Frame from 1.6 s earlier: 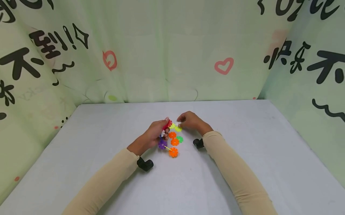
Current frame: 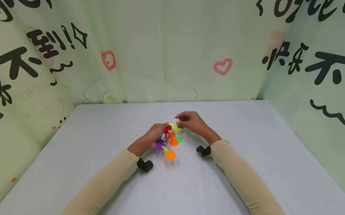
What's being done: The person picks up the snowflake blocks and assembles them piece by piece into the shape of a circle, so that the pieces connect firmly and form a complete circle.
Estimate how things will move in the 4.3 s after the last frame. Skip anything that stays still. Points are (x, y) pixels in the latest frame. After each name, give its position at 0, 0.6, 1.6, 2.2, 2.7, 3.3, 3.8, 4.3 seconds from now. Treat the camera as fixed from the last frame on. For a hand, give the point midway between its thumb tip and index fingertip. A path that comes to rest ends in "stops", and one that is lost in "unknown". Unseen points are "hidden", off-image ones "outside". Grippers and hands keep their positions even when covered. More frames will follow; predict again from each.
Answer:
white snowflake block: (177, 121) (174, 125) (173, 124) (167, 122) hidden hidden hidden hidden
left hand: (175, 126) (174, 126) (174, 123) (171, 120) (175, 122) (176, 123) stops
right hand: (181, 121) (180, 124) (180, 123) (183, 126) (182, 128) (184, 125) (183, 122) (181, 120)

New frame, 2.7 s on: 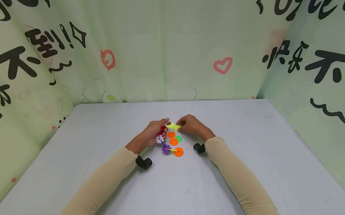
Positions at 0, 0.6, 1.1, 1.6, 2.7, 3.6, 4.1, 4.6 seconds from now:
yellow-green snowflake block: (176, 127) (178, 122) (179, 123) (176, 122) (176, 121) (175, 122) (168, 123) (165, 123)
right hand: (182, 127) (183, 124) (183, 122) (181, 119) (181, 118) (180, 119) (180, 121) (177, 123)

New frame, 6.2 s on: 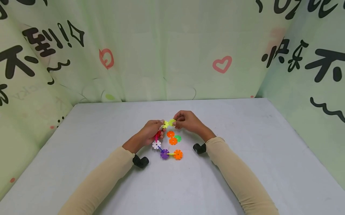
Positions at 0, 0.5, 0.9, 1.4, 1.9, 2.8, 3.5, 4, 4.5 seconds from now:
white snowflake block: (162, 128) (161, 128) (161, 127) (160, 126) (160, 127) (157, 131) (156, 134) (157, 134) (159, 135)
yellow-green snowflake block: (165, 125) (165, 124) (165, 124) (164, 123) (164, 124) (160, 125) (159, 128) (160, 129) (163, 129)
yellow-green snowflake block: (172, 122) (170, 123) (169, 123) (168, 122) (168, 123) (166, 123) (162, 124) (164, 125) (167, 125)
orange snowflake block: (173, 141) (173, 141) (173, 141) (173, 141) (173, 141) (173, 141) (173, 138) (176, 129) (173, 122)
right hand: (179, 122) (177, 123) (176, 123) (175, 123) (175, 123) (177, 131) (177, 138) (180, 127) (178, 120)

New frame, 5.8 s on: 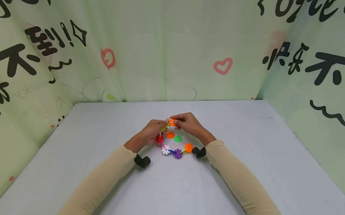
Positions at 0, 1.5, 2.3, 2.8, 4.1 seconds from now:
white snowflake block: (161, 134) (156, 139) (157, 140) (157, 140) (154, 143)
yellow-green snowflake block: (164, 128) (159, 134) (159, 134) (160, 134) (155, 137)
yellow-green snowflake block: (168, 125) (162, 129) (163, 130) (164, 129) (159, 132)
orange snowflake block: (172, 122) (167, 127) (167, 128) (167, 127) (163, 128)
green snowflake block: (178, 139) (178, 137) (176, 128) (173, 126) (169, 126)
right hand: (177, 120) (184, 136) (183, 126) (180, 126) (179, 130)

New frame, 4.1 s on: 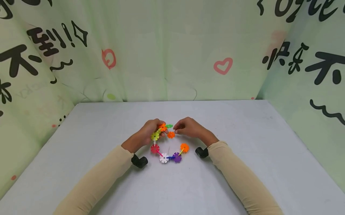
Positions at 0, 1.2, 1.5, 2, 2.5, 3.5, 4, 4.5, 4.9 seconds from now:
multicolored snowflake block chain: (162, 150) (166, 150) (166, 150) (168, 150) (169, 149) (167, 146) (160, 144) (158, 144) (156, 143)
white snowflake block: (155, 143) (158, 146) (158, 146) (160, 146) (161, 146) (159, 143) (151, 141) (149, 141) (147, 142)
yellow-green snowflake block: (155, 136) (156, 140) (156, 140) (158, 140) (158, 140) (156, 137) (148, 136) (146, 136) (144, 136)
orange snowflake block: (163, 127) (161, 131) (162, 131) (163, 131) (163, 130) (161, 128) (153, 127) (150, 127) (148, 127)
green snowflake block: (169, 126) (166, 126) (166, 126) (168, 127) (167, 125) (165, 124) (156, 124) (153, 123) (151, 123)
orange snowflake block: (171, 135) (175, 129) (175, 124) (174, 124) (172, 122) (169, 121) (161, 119) (158, 119) (156, 119)
left hand: (168, 123) (171, 124) (172, 124) (174, 125) (173, 124) (171, 122) (164, 119) (160, 118) (158, 118)
right hand: (179, 130) (179, 127) (180, 122) (178, 122) (179, 121) (176, 119) (173, 124) (165, 127) (165, 130)

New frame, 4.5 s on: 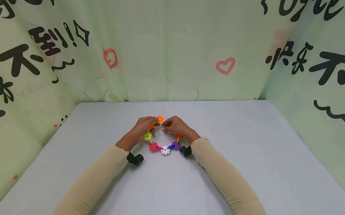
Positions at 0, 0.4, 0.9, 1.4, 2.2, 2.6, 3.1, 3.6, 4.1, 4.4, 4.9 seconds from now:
multicolored snowflake block chain: (160, 144) (158, 144) (159, 144) (164, 147) (170, 148) (171, 149) (172, 148) (171, 138) stops
white snowflake block: (151, 142) (148, 142) (149, 143) (155, 146) (161, 147) (162, 148) (163, 149) (165, 141) (164, 139) (165, 140) (166, 142)
yellow-green snowflake block: (148, 136) (145, 136) (146, 138) (151, 141) (156, 141) (157, 143) (159, 143) (160, 137) (159, 135) (159, 137) (161, 138)
yellow-green snowflake block: hidden hidden hidden (152, 135) (158, 136) (159, 138) (160, 137) (158, 131) (157, 130) (157, 132) (159, 132)
orange snowflake block: (152, 127) (150, 127) (151, 128) (155, 131) (161, 131) (162, 133) (163, 133) (160, 127) (156, 125) (158, 126) (161, 128)
green snowflake block: (155, 123) (153, 123) (154, 124) (158, 126) (164, 125) (165, 128) (166, 128) (160, 121) (157, 118) (159, 121) (162, 122)
orange snowflake block: (160, 119) (158, 119) (159, 120) (162, 123) (168, 122) (169, 124) (170, 124) (163, 116) (159, 113) (163, 116) (166, 118)
white snowflake block: (162, 130) (162, 130) (165, 126) (176, 120) (174, 123) (174, 124) (175, 124) (168, 114) (165, 110) (169, 114) (173, 118)
left hand: (162, 118) (160, 118) (162, 121) (165, 120) (171, 120) (172, 122) (173, 122) (166, 115) (163, 110) (168, 112) (171, 114)
right hand: (167, 127) (167, 130) (171, 125) (178, 122) (179, 124) (179, 126) (181, 125) (193, 117) (187, 116) (186, 115) (184, 116)

